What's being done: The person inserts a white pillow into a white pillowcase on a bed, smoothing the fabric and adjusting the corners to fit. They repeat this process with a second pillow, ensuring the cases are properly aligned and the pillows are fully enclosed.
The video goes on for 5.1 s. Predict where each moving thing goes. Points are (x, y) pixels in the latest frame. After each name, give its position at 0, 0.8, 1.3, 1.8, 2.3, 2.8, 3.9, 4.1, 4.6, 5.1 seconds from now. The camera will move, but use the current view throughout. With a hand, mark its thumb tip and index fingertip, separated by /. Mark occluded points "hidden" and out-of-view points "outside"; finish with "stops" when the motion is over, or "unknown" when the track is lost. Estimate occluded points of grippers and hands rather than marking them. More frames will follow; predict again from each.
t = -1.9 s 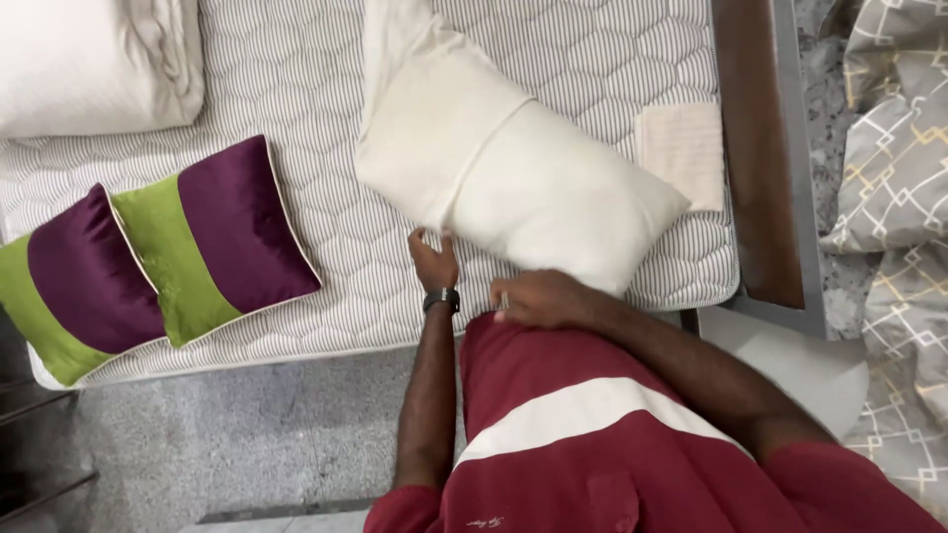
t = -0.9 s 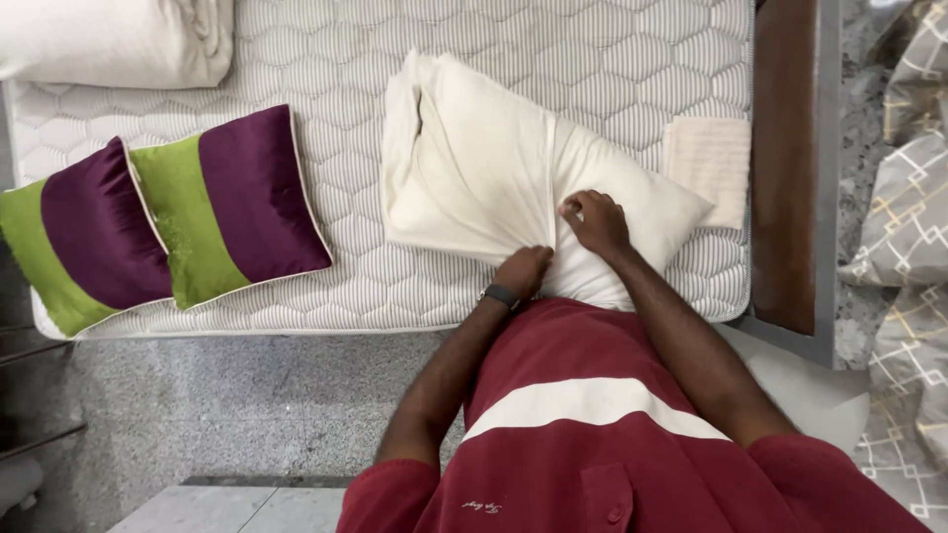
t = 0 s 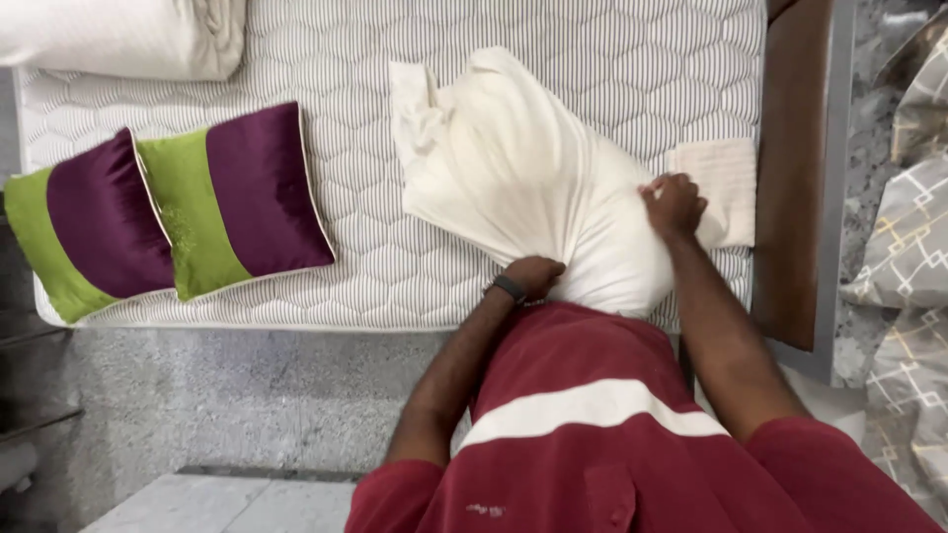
white pillow: (592, 207) (548, 222) (549, 209) (563, 166) (517, 185) (507, 203) (517, 242) (522, 252) (534, 240) (513, 226)
white pillowcase: (496, 163) (438, 152) (482, 175) (496, 80) (443, 94) (428, 86) (494, 128) (508, 150) (516, 143) (532, 109)
left hand: (551, 277)/(551, 275) (489, 162)/(470, 146) (574, 231)/(577, 221) (549, 206)/(555, 193) (487, 204)/(452, 173) (436, 152)/(432, 141) (467, 219)/(459, 215) (475, 251)/(467, 245) (502, 273)/(495, 274) (540, 291)/(522, 233)
right hand: (638, 190)/(655, 191) (573, 283)/(592, 287) (577, 279)/(594, 283) (560, 268)/(577, 273) (596, 203)/(621, 220) (566, 238)/(574, 220) (594, 241)/(589, 235) (607, 261)/(595, 253) (594, 236)/(596, 230) (549, 241)/(553, 234)

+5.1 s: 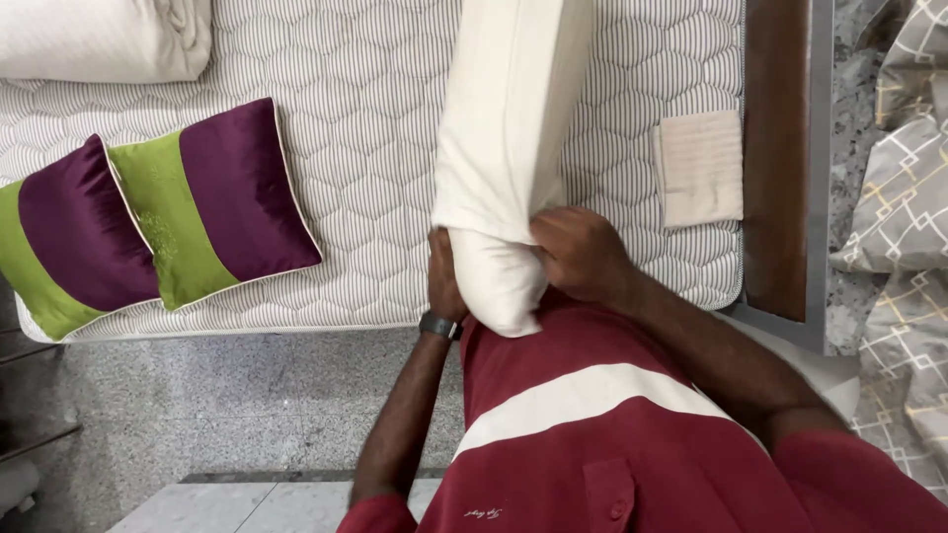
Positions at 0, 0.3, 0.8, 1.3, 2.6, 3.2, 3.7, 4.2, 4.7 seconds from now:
white pillow: (498, 230) (578, 176) (559, 176) (565, 183) (569, 184) (559, 190) (536, 155) (529, 181) (521, 183)
white pillowcase: (507, 111) (581, 72) (556, 75) (559, 76) (562, 139) (550, 161) (518, 122) (467, 159) (462, 160)
left hand: (531, 292)/(508, 236) (532, 267)/(518, 230) (499, 218)/(496, 204) (517, 177)/(518, 158) (526, 265)/(522, 263) (514, 305)/(508, 302) (561, 271)/(513, 216) (482, 257)/(472, 251) (558, 241)/(544, 231)
right hand: (535, 241)/(538, 234) (506, 214)/(508, 203) (599, 169)/(602, 134) (616, 160)/(607, 157) (652, 279)/(651, 276) (655, 261)/(646, 249) (572, 281)/(568, 260) (548, 282)/(547, 278) (568, 185)/(584, 175)

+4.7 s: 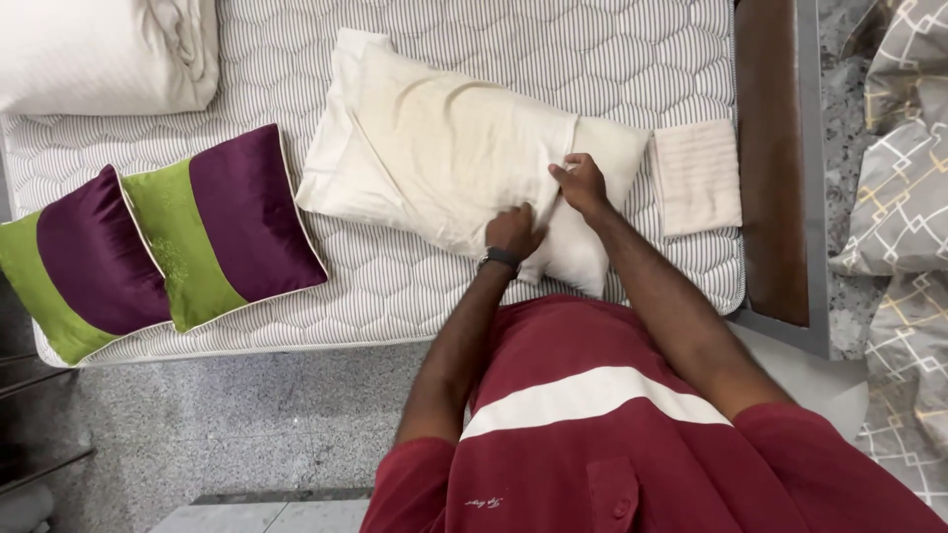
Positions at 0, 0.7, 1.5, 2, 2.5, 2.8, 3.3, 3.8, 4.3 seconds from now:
white pillow: (504, 170) (518, 168) (506, 170) (514, 153) (513, 111) (476, 148) (481, 134) (467, 130) (420, 132)
white pillowcase: (444, 148) (483, 150) (476, 152) (487, 129) (459, 81) (446, 118) (457, 96) (444, 114) (407, 115)
left hand: (540, 227)/(527, 218) (567, 256)/(561, 257) (549, 256)/(544, 214) (574, 254)/(538, 188) (513, 238)/(484, 219) (463, 259)/(451, 252) (494, 206)/(498, 196) (504, 258)/(504, 245) (519, 250)/(491, 214)
right hand: (550, 172)/(566, 162) (611, 196)/(624, 198) (629, 178)/(637, 176) (652, 167)/(645, 172) (503, 264)/(515, 264) (520, 245)/(522, 243) (571, 153)/(570, 146) (562, 180)/(593, 146) (478, 232)/(496, 229)

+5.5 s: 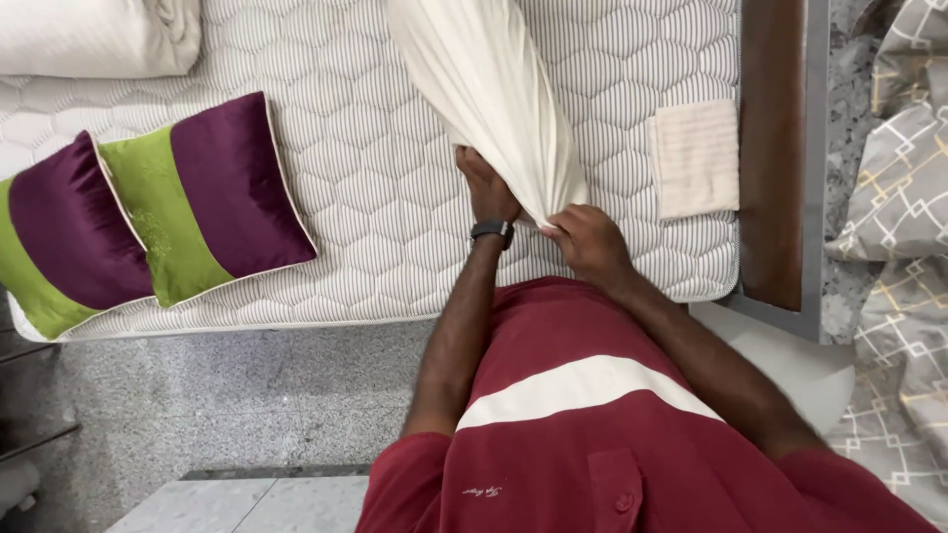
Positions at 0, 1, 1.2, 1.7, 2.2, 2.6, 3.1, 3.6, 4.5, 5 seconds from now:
white pillow: (492, 96) (370, 168) (379, 163) (389, 173) (388, 174) (401, 160) (431, 118) (439, 95) (490, 93) (486, 95)
white pillowcase: (489, 92) (361, 161) (374, 157) (385, 169) (383, 171) (398, 156) (431, 118) (438, 53) (497, 68) (493, 71)
left hand: (519, 169)/(471, 145) (409, 310)/(386, 315) (422, 306)/(384, 288) (503, 269)/(510, 259) (477, 237)/(482, 220) (496, 255)/(490, 236) (468, 156)/(474, 149) (401, 170)/(406, 164) (489, 210)/(477, 196) (475, 225)/(466, 226)
right hand: (546, 226)/(554, 222) (501, 229)/(501, 195) (517, 225)/(512, 214) (504, 231)/(503, 194) (526, 236)/(526, 238) (550, 251)/(550, 245) (555, 245)/(561, 219) (549, 208)/(548, 153) (503, 176)/(486, 141) (494, 211)/(484, 168)

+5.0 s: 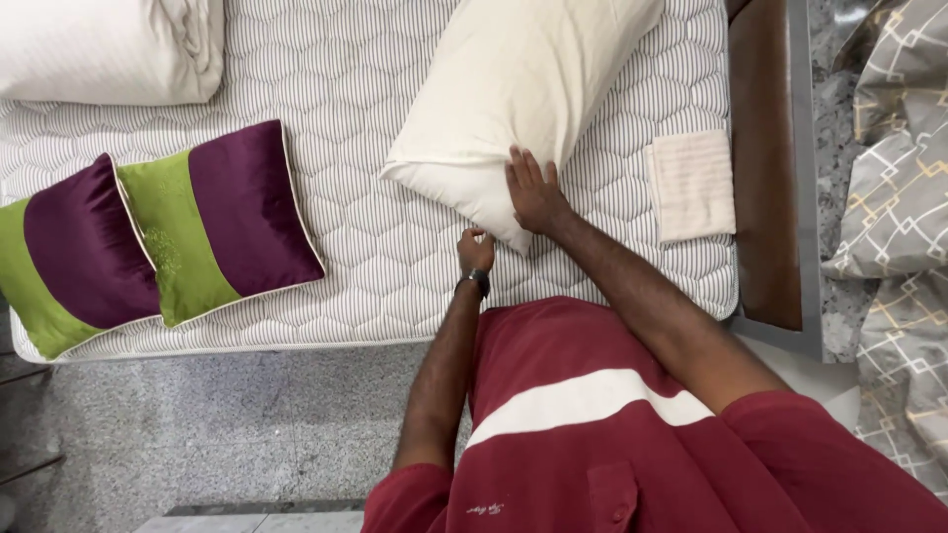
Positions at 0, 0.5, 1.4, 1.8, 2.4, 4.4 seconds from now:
white pillow: (511, 104) (513, 107) (529, 105) (518, 107) (537, 120) outside
white pillowcase: (518, 81) (523, 81) (529, 105) (518, 107) (537, 120) outside
left hand: (491, 231)/(481, 234) (476, 230)/(476, 200) (505, 236)/(485, 214) (476, 209)/(475, 221) (520, 262)/(525, 271) outside
right hand: (515, 213)/(507, 172) (495, 201)/(496, 162) (525, 257)/(517, 245) (544, 266)/(549, 252) (517, 274)/(534, 222) unknown

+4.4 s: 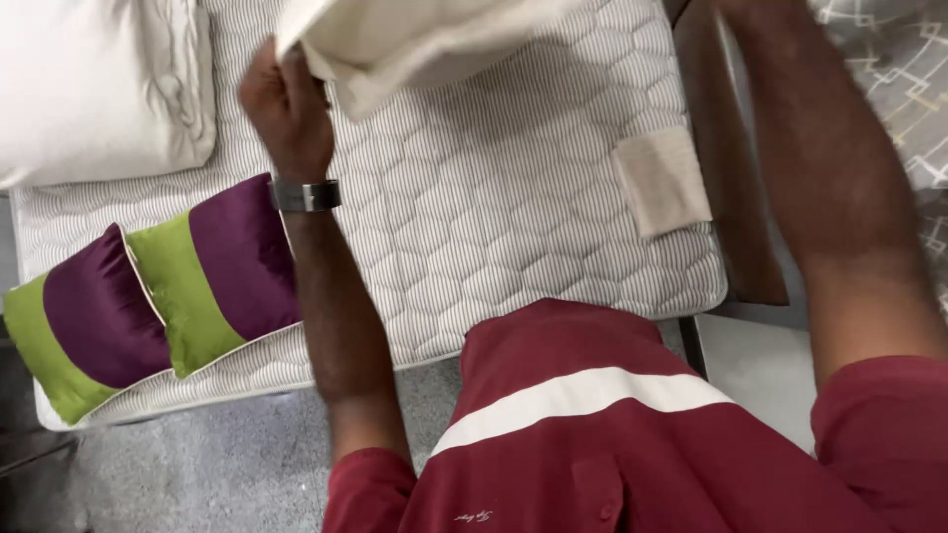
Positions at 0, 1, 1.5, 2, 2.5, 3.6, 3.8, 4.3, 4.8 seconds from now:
white pillow: (430, 37) (503, 146) (521, 173) (520, 186) (492, 212) (484, 225) stops
white pillowcase: (430, 37) (503, 146) (521, 173) (520, 186) (492, 212) (484, 225) stops
left hand: (303, 64)/(329, 82) (373, 92)/(354, 68) (497, 285)/(484, 284) (456, 313)/(453, 337) (373, 289)/(356, 295) (489, 310)/(415, 313) (487, 307)/(411, 313) (472, 324)/(402, 322) (472, 311)/(397, 314)

